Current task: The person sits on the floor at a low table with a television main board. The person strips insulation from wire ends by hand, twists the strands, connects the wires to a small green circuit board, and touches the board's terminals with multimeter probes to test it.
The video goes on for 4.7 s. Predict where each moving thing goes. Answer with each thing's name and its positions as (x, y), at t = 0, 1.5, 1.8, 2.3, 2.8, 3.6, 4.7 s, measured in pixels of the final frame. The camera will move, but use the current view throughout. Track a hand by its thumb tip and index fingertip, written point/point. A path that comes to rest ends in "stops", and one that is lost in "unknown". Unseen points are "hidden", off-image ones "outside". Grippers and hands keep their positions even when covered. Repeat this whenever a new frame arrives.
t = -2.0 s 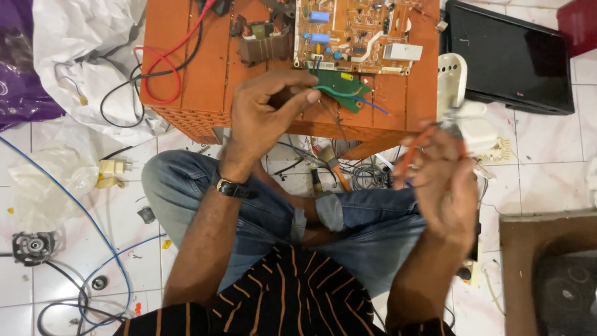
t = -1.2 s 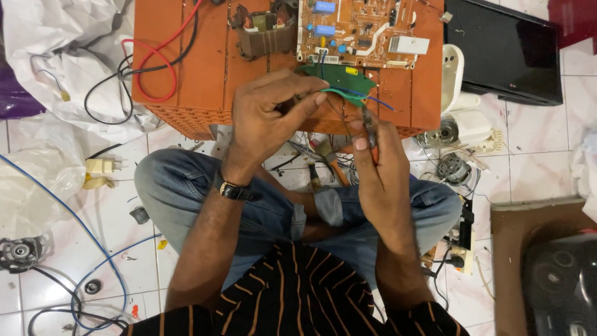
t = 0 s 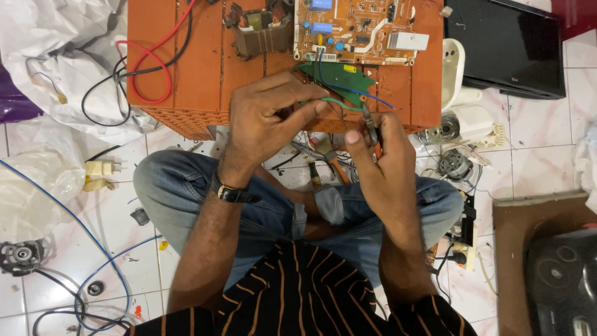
orange-handled cutting pliers: (372, 134) (360, 134) (359, 130) (357, 131) stops
green insulated wire: (334, 101) (333, 101) (333, 100) (345, 103) (347, 103) (343, 102) (341, 103)
left hand: (322, 101)/(324, 95) (324, 104)/(327, 102) (325, 106)/(327, 104) (334, 106)/(337, 97) (335, 107)/(341, 105) (329, 101)/(331, 100) (334, 108)/(335, 98)
right hand: (352, 131)/(357, 129) (346, 126)/(360, 103) (346, 123)/(355, 110) (344, 121)/(349, 113) (342, 119)/(347, 114) (339, 116)/(346, 103) (335, 113)/(341, 120)

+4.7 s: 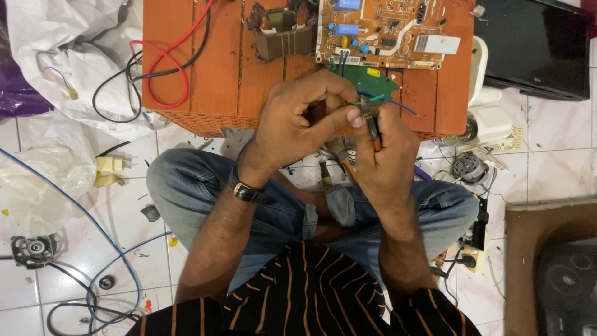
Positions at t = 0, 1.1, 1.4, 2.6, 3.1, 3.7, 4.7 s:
left hand: (354, 107)/(356, 96) (347, 102)/(348, 118) (348, 100)/(343, 120) (348, 105)/(353, 104) stops
right hand: (355, 112)/(359, 118) (353, 110)/(361, 103) (352, 106)/(360, 112) (361, 121)/(358, 122) (359, 122)/(352, 121) (368, 126)/(355, 127) (368, 120)/(363, 112)

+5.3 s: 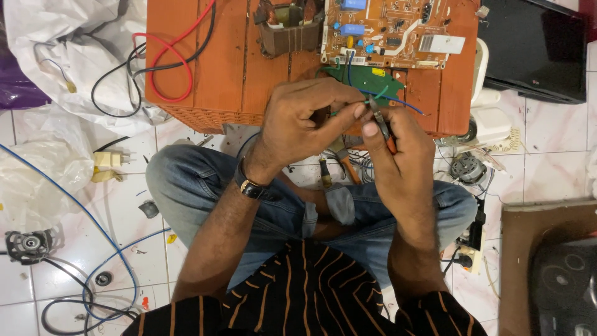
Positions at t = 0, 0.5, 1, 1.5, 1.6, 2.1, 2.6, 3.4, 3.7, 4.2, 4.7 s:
orange-handled cutting pliers: (383, 127) (381, 126) (380, 126) (378, 124) (377, 125) (384, 157) (329, 169) (393, 171) (393, 151) (386, 143) (385, 143)
green insulated wire: (372, 99) (374, 98) (372, 97) (372, 96) (372, 96) (367, 97) (375, 106) (374, 110) (376, 112) (372, 113) (369, 113)
left hand: (359, 103)/(364, 105) (360, 106)/(365, 104) (358, 101)/(366, 108) (359, 100)/(365, 109) (360, 99)/(366, 110) (358, 100)/(364, 106) (365, 106)/(371, 103) (365, 114)/(365, 108) (365, 114)/(365, 110) (362, 114)/(365, 115) (359, 116)/(359, 118)
right hand: (373, 123)/(365, 120) (369, 118)/(366, 117) (364, 117)/(370, 101) (363, 116)/(363, 112) (362, 115)/(363, 112) (360, 153)/(367, 134) (318, 176)/(328, 169) (383, 174)/(360, 158) (388, 152)/(368, 142) (378, 144)/(359, 142) (374, 140)/(361, 140)

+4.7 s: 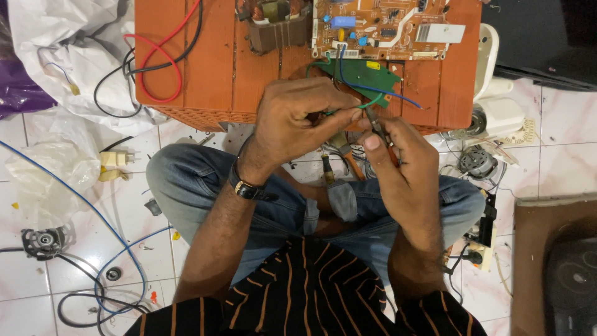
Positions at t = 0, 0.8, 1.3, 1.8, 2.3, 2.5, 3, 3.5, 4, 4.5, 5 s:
right hand: (369, 133)/(357, 134) (371, 135)/(359, 127) (371, 136)/(359, 129) (370, 132)/(363, 133) (374, 133)/(362, 127) (368, 131)/(359, 122) (367, 133)/(360, 120) (369, 134)/(355, 137) (372, 132)/(359, 131) (366, 129)/(359, 130) (368, 129)/(357, 126)

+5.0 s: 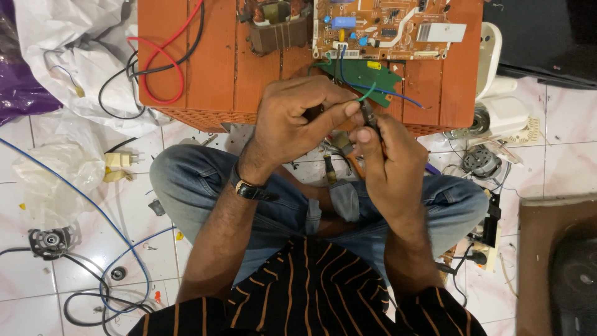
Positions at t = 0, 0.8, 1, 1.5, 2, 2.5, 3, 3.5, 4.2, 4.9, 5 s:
orange-handled cutting pliers: (374, 127) (373, 128) (372, 128) (372, 127) (373, 128) (451, 113) (321, 178) (322, 172) (324, 164) stops
left hand: (356, 106)/(353, 112) (354, 104)/(353, 107) (354, 104)/(354, 104) (353, 105)/(352, 108) (351, 102)/(351, 110) (343, 100)/(342, 103) (346, 103)/(343, 107) (347, 106)/(348, 111) (349, 107)/(345, 107) (351, 109)/(349, 111) (353, 108)/(349, 113)
right hand: (365, 126)/(354, 124) (363, 127)/(349, 122) (365, 127)/(349, 125) (363, 129)/(355, 125) (362, 128)/(354, 130) (434, 106)/(431, 109) (316, 189)/(321, 175) (308, 167)/(315, 151) (377, 98)/(374, 93) (370, 88)/(374, 104) (367, 100)/(373, 106)

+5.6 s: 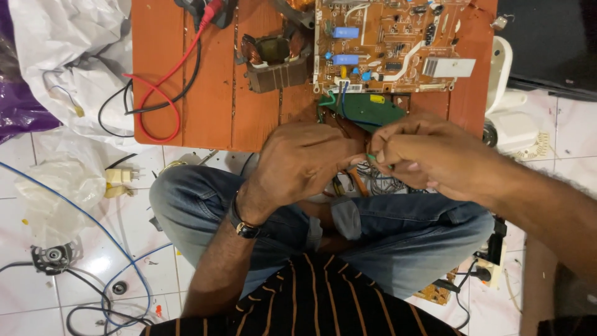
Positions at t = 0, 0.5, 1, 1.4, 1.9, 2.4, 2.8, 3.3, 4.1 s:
green insulated wire: (368, 156) (370, 151) (362, 154) (370, 160) (373, 162) (369, 159) (365, 159) (372, 171) (377, 171)
left hand: (358, 161)/(352, 157) (356, 155)/(353, 156) (360, 156)/(347, 159) (359, 162)/(347, 161) (362, 164)/(344, 163) (358, 161)/(349, 163) (355, 168)/(349, 164) (362, 171)/(362, 167) (367, 172)/(369, 171)
right hand: (385, 159)/(388, 171) (388, 143)/(388, 130) (374, 136)/(389, 147) (379, 167)/(390, 165) (399, 168)/(393, 187) (446, 242)/(436, 230) (401, 202)/(409, 183) (393, 172)/(379, 177) (409, 178)/(419, 158)

